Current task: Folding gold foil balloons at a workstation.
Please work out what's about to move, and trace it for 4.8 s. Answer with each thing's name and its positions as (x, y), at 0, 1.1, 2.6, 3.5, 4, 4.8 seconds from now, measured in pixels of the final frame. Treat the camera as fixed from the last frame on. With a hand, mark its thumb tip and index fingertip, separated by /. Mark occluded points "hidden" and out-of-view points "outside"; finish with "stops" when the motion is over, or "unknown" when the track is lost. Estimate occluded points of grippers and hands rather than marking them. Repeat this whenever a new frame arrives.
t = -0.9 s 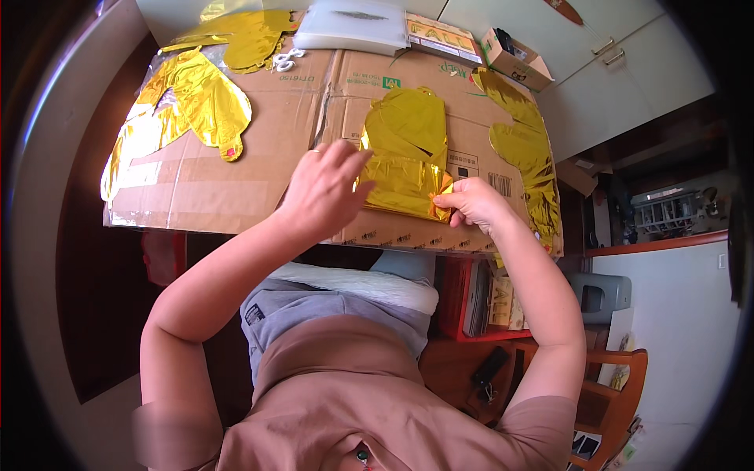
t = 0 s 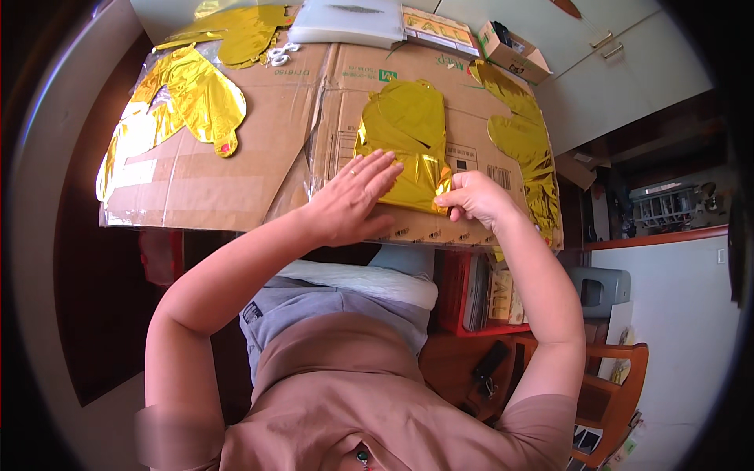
gold foil balloon: (404, 150) (403, 149) (401, 141) (399, 150) (400, 153) (387, 197)
left hand: (389, 218)/(396, 163) (377, 209)/(389, 179) (394, 227)/(401, 168) (367, 215)/(371, 173) (358, 190)/(371, 151) (334, 250)/(352, 234)
right hand: (434, 197)/(440, 198) (436, 193)/(442, 183) (398, 205)/(421, 159) unknown

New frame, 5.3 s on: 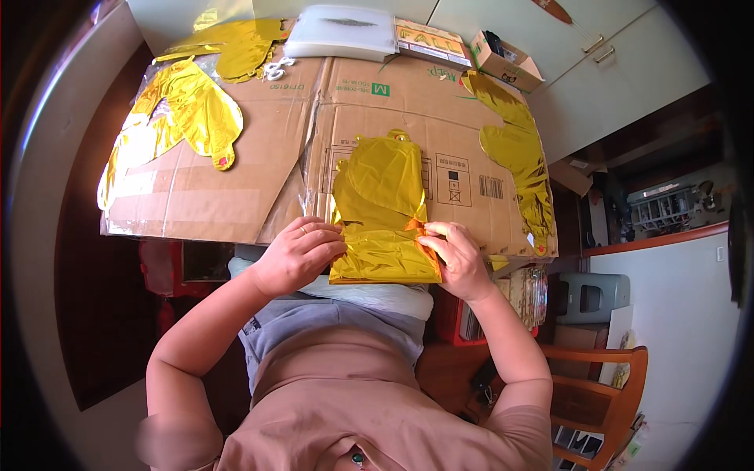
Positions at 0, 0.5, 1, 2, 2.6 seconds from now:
left hand: (336, 255)/(343, 245) (335, 251)/(341, 240) (327, 243)/(339, 224) (328, 224)/(324, 166) (345, 223)/(341, 167)
right hand: (427, 251)/(426, 239) (431, 244)/(433, 236) (432, 245)/(434, 234) (424, 234)/(435, 241) (425, 238)/(436, 245)

